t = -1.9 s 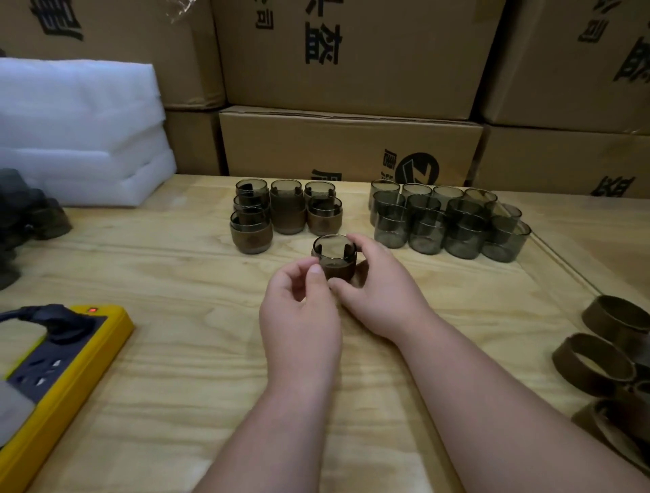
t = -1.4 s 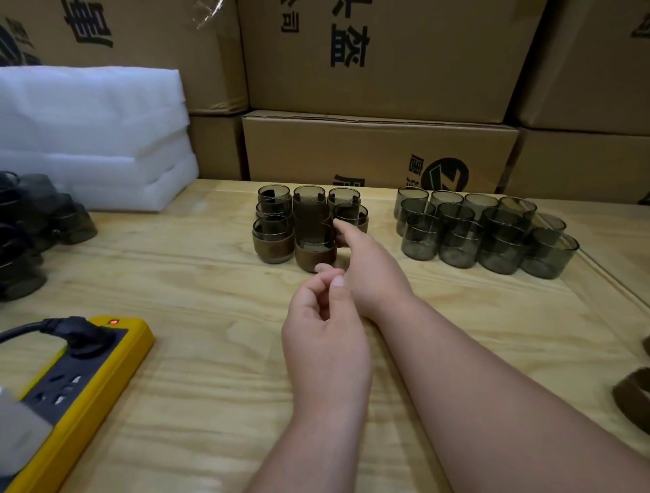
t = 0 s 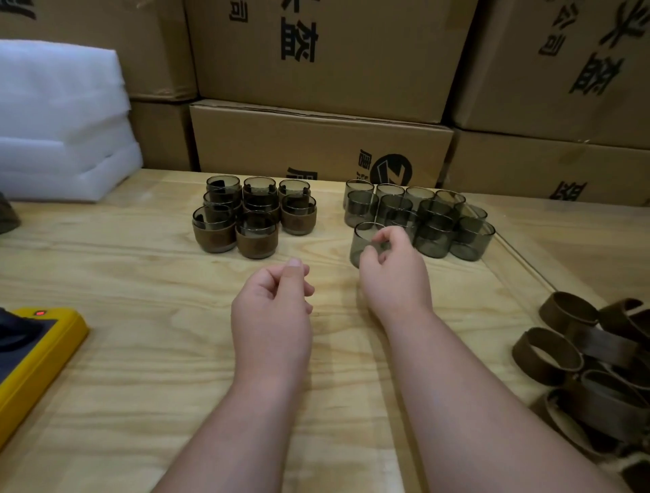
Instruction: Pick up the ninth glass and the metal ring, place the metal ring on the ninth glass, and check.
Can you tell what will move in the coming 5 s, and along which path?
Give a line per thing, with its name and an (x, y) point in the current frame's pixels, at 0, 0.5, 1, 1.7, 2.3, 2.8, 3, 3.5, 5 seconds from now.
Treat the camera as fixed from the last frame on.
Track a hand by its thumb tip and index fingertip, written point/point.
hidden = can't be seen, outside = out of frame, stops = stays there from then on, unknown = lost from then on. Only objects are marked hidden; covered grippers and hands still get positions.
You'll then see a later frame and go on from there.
smoked glass cup: (369, 245) (371, 311) (372, 304) (391, 317) (371, 298) (372, 292) (371, 293) (386, 322) (365, 282)
left hand: (288, 260)/(306, 270) (391, 329)/(337, 246) (383, 339)/(373, 278) (389, 352)/(404, 283) (397, 332)/(380, 260) (396, 325)/(377, 259) (399, 328)/(374, 258) (388, 348)/(411, 282) (384, 304)/(341, 249)
right hand: (372, 247)/(371, 237) (407, 312)/(404, 302) (384, 313)/(391, 281) (373, 303)/(394, 293) (404, 294)/(370, 279) (367, 295)/(372, 252) (392, 278)/(381, 258) (385, 276)/(400, 290) (365, 301)/(381, 268)

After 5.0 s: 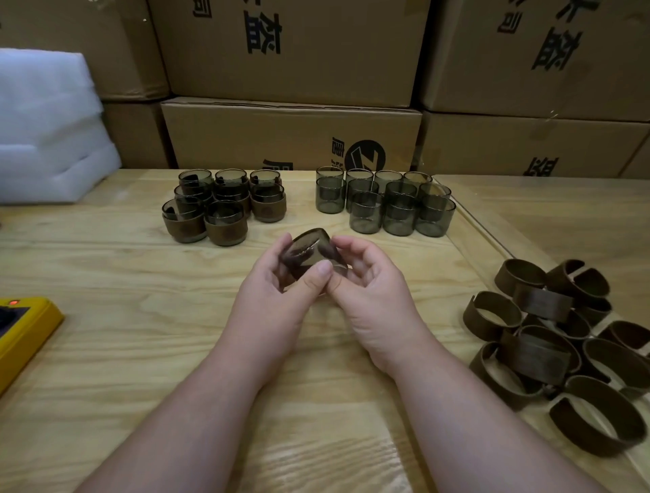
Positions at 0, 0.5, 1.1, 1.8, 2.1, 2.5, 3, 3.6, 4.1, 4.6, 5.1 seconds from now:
smoked glass cup: (313, 257) (319, 260) (335, 287) (317, 262) (325, 267) (330, 285) (334, 299) (347, 301) (342, 296) (334, 291) (327, 285)
brown split metal ring: (493, 316) (493, 316) (493, 316) (493, 316) (493, 316) (493, 316) (493, 316) (495, 316) (402, 260) (379, 256) (356, 255)
left hand: (326, 274)/(295, 230) (336, 288)/(311, 229) (343, 318)/(350, 261) (343, 287)/(322, 234) (352, 299)/(320, 240) (353, 316)/(348, 253) (355, 330)/(357, 263) (371, 334)/(346, 265) (361, 319)/(336, 254) (348, 309)/(330, 253) (344, 301)/(317, 236)
right hand: (315, 275)/(331, 244) (324, 268)/(329, 240) (326, 253)/(342, 262) (327, 264)/(325, 244) (347, 247)/(333, 253) (329, 250)/(345, 261) (345, 240)/(344, 279) (385, 252)/(395, 241) (382, 253)/(379, 255) (373, 272)/(367, 256) (362, 246)/(353, 240)

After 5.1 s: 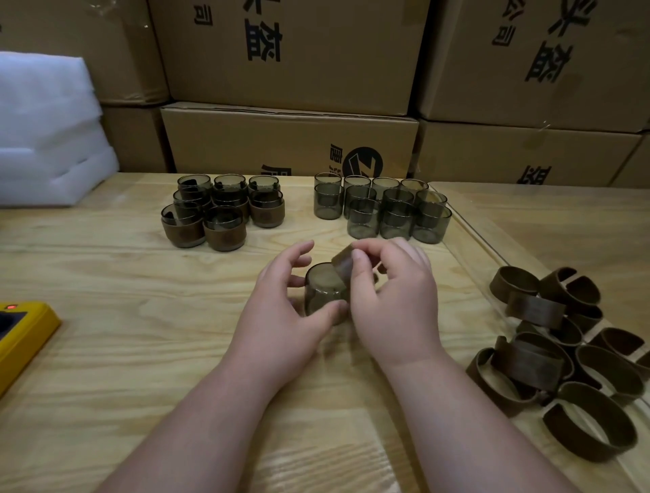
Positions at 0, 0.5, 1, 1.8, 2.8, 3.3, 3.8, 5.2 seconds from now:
smoked glass cup: (326, 292) (330, 296) (330, 296) (330, 296) (330, 296) (330, 296) (330, 296) (326, 276)
brown split metal ring: (355, 262) (318, 258) (314, 253) (319, 255) (331, 273) (333, 272) (330, 279) (326, 267)
left hand: (342, 308)/(316, 243) (333, 282)/(308, 241) (315, 266)/(302, 232) (321, 268)/(305, 239) (326, 285)/(314, 251) (292, 288)/(316, 254) (293, 286)/(311, 256) (311, 272)/(313, 255)
right hand: (361, 253)/(352, 247) (334, 261)/(330, 240) (325, 266)/(332, 234) (324, 276)/(337, 245) (344, 284)/(345, 258) (373, 272)/(347, 252) (377, 269)/(348, 257) (345, 266)/(335, 260)

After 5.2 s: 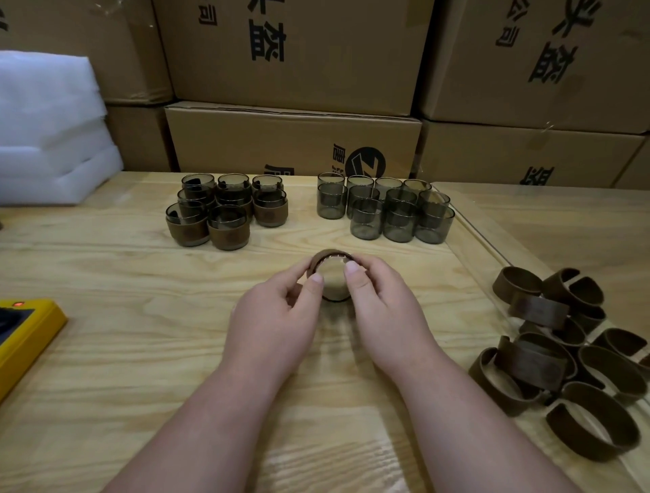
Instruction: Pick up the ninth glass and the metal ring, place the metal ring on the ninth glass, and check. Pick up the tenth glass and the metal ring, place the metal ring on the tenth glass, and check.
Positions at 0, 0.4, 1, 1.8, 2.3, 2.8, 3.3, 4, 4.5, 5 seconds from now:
smoked glass cup: (332, 275) (326, 269) (323, 274) (289, 246) (266, 225) stops
smoked glass cup: (367, 220) (367, 220) (367, 220) (367, 220) (367, 220) (367, 220) (368, 224) (339, 284) (331, 299) (329, 290)
brown split metal ring: (332, 266) (326, 264) (323, 281) (291, 254) (267, 231) stops
left hand: (316, 271)/(318, 255) (321, 284)/(309, 265) (307, 284)/(303, 272) (260, 272)/(269, 250) (255, 272)/(263, 244) (257, 270)/(268, 252) (260, 276)/(276, 257) (294, 283)/(300, 255) (313, 285)/(330, 260) (357, 320)/(336, 270)
right hand: (351, 265)/(340, 260) (333, 283)/(340, 262) (327, 288)/(332, 263) (282, 287)/(275, 232) (265, 263)/(270, 205) (316, 233)/(311, 217) (352, 211)/(344, 214) (365, 261)/(352, 275) (349, 281)/(356, 252) (365, 271)/(351, 266)

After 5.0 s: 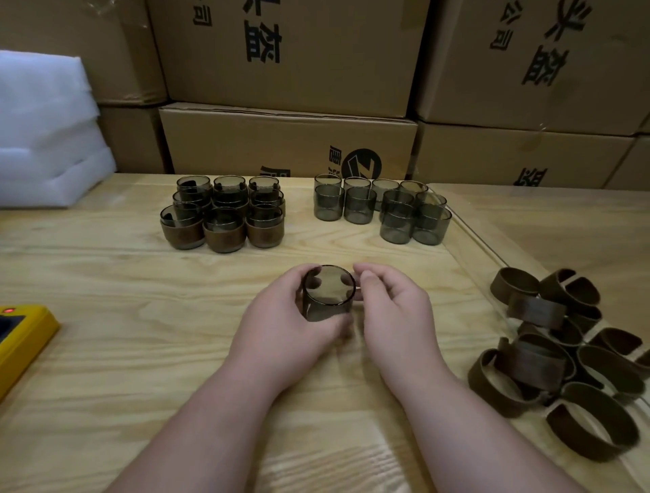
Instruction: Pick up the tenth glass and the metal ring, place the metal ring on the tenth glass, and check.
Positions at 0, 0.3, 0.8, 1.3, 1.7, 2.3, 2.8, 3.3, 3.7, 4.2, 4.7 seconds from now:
smoked glass cup: (328, 293) (330, 283) (324, 278) (326, 278) (343, 294) (324, 273) (334, 278) (347, 310) (349, 283) (327, 281) (331, 284)
left hand: (357, 323)/(336, 273) (344, 318)/(331, 254) (351, 311)/(329, 247) (337, 312)/(330, 247) (340, 327)/(351, 262) (345, 305)/(322, 244) (361, 317)/(332, 249) (353, 343)/(373, 273) (364, 312)/(325, 237) (353, 303)/(310, 217) (353, 314)/(335, 250)
right hand: (364, 273)/(350, 268) (368, 263)/(366, 273) (345, 274)/(345, 258) (314, 301)/(327, 261) (326, 278)/(354, 270) (330, 280)/(328, 258) (355, 264)/(348, 267) (356, 253)/(361, 285) (399, 244)/(367, 275) (360, 264)/(343, 258) (327, 282)/(340, 249)

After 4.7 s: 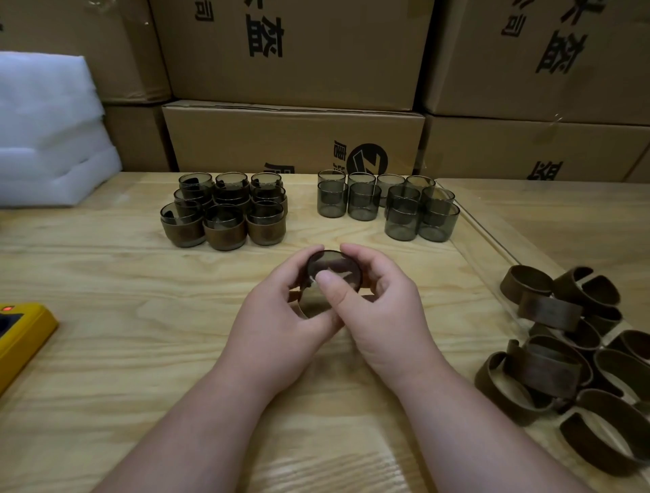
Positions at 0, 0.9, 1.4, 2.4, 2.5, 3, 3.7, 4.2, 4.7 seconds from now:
smoked glass cup: (329, 283) (334, 284) (333, 295) (327, 294) (327, 294) (329, 297) (334, 309) (347, 318) (361, 314)
brown split metal ring: (542, 370) (542, 370) (542, 370) (542, 370) (542, 370) (513, 349) (419, 289) (418, 300) (415, 260)
brown split metal ring: (513, 389) (513, 389) (513, 389) (513, 389) (513, 389) (481, 355) (509, 342) stops
brown split metal ring: (560, 358) (560, 358) (560, 358) (560, 358) (560, 358) (549, 359) (511, 332) (486, 313) (486, 313)
left hand: (351, 314)/(333, 247) (363, 323)/(336, 252) (361, 330)/(354, 258) (362, 316)/(368, 278) (361, 320)/(367, 279) (363, 320)/(366, 272) (371, 335)/(366, 274) (346, 348)/(359, 258) (345, 326)/(351, 240)
right hand: (323, 280)/(339, 246) (363, 274)/(344, 257) (348, 256)/(342, 269) (343, 309)/(360, 291) (341, 320)/(371, 298) (347, 310)/(373, 289) (395, 279)/(394, 250) (402, 305)/(401, 259) (405, 244)/(426, 227)

